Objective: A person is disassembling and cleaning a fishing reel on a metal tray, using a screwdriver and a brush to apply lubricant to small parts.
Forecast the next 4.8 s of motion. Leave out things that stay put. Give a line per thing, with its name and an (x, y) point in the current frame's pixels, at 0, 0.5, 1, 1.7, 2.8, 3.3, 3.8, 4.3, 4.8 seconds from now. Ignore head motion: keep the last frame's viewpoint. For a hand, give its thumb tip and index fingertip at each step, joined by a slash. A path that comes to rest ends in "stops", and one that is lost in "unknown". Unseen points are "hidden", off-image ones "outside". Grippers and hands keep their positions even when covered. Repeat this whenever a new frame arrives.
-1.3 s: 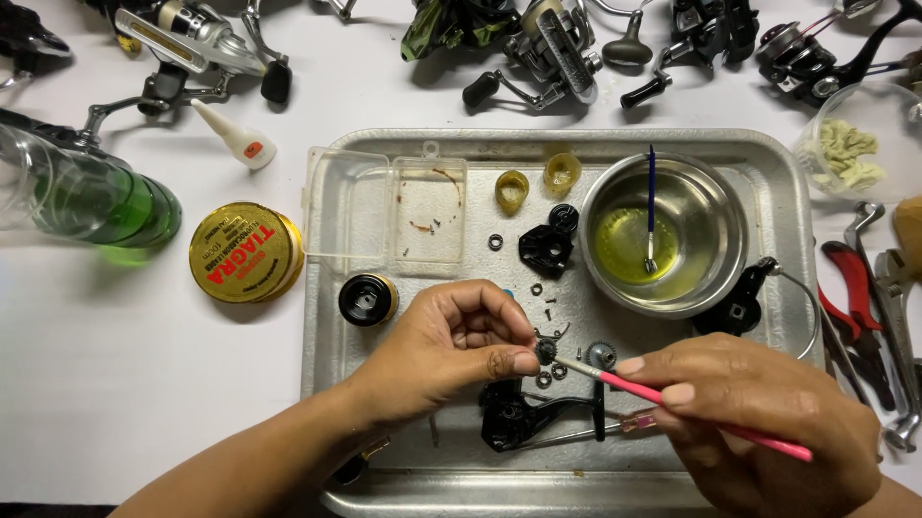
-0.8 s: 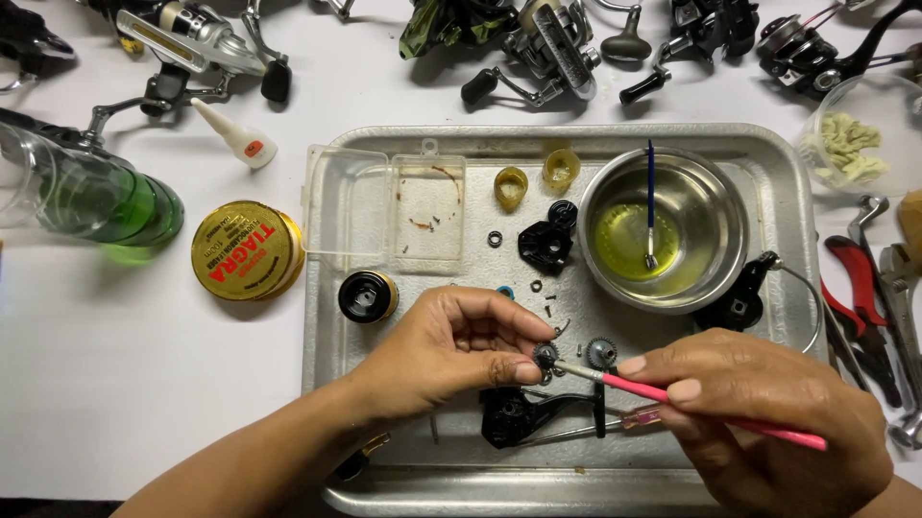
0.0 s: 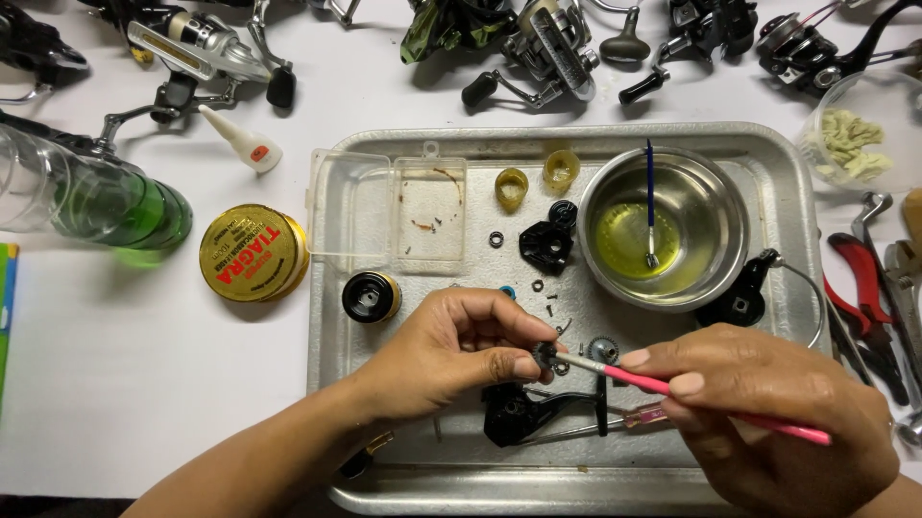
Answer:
pink-handled brush: (689, 394) (699, 401) (695, 392) (697, 394) (699, 391) (688, 408) (683, 399) (733, 371) (807, 384)
left hand: (536, 369)/(547, 341) (535, 366)/(551, 342) (536, 363)/(538, 349) (535, 353)/(541, 348) (534, 348)/(552, 343) (534, 350)/(553, 345) (534, 348)/(552, 345) (528, 344)/(546, 331) (499, 412)/(504, 391)
right hand: (682, 402)/(679, 388) (676, 403)/(684, 395) (684, 400)/(684, 388) (679, 395)/(691, 387) (684, 394)/(690, 382) (669, 399)/(683, 388) (662, 405)/(683, 390) (773, 391)/(746, 366) (811, 368)/(792, 353)

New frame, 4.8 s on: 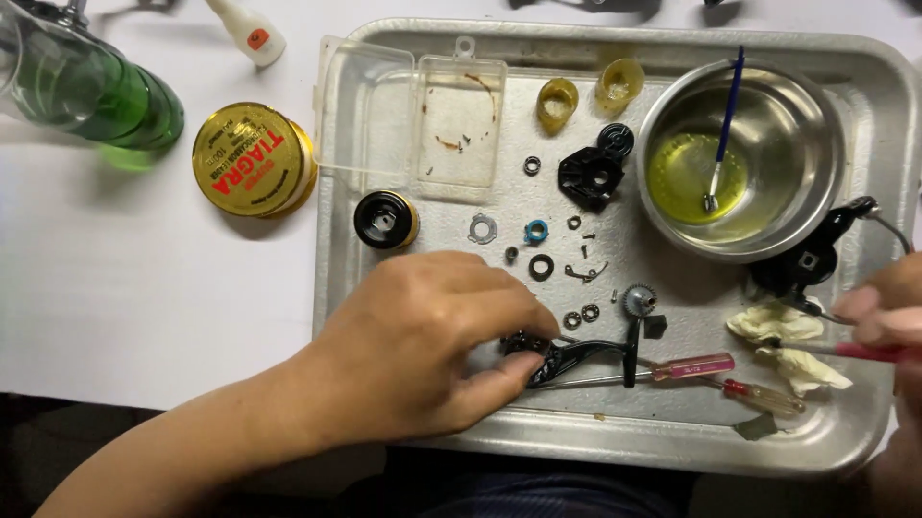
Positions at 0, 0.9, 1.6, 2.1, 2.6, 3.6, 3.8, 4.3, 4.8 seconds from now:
pink-handled brush: (857, 351) (586, 382) (604, 396) (644, 387) (681, 384) (736, 435) (749, 447) (630, 424) (628, 419)
small grey gear: hidden hidden hidden (542, 346) (568, 358) (543, 333) (548, 335) stops
black reel body with foot: (553, 357) (537, 349) (540, 345) (560, 336) (582, 343) (564, 322) stops
left hand: (541, 356)/(548, 334) (515, 375)/(488, 373) (518, 353)/(487, 372) (522, 328)/(534, 257) (537, 353)/(607, 298) (525, 332)/(577, 280) (529, 337)/(581, 280) (532, 346)/(587, 283) (531, 350)/(587, 284)
right hand: (866, 335)/(845, 318) (592, 345)/(586, 338) (597, 350)/(590, 334) (617, 355)/(612, 320) (644, 350)/(634, 315) (881, 390)/(796, 351) (654, 358)/(651, 338) (582, 364)/(560, 328) (580, 360)/(562, 327)

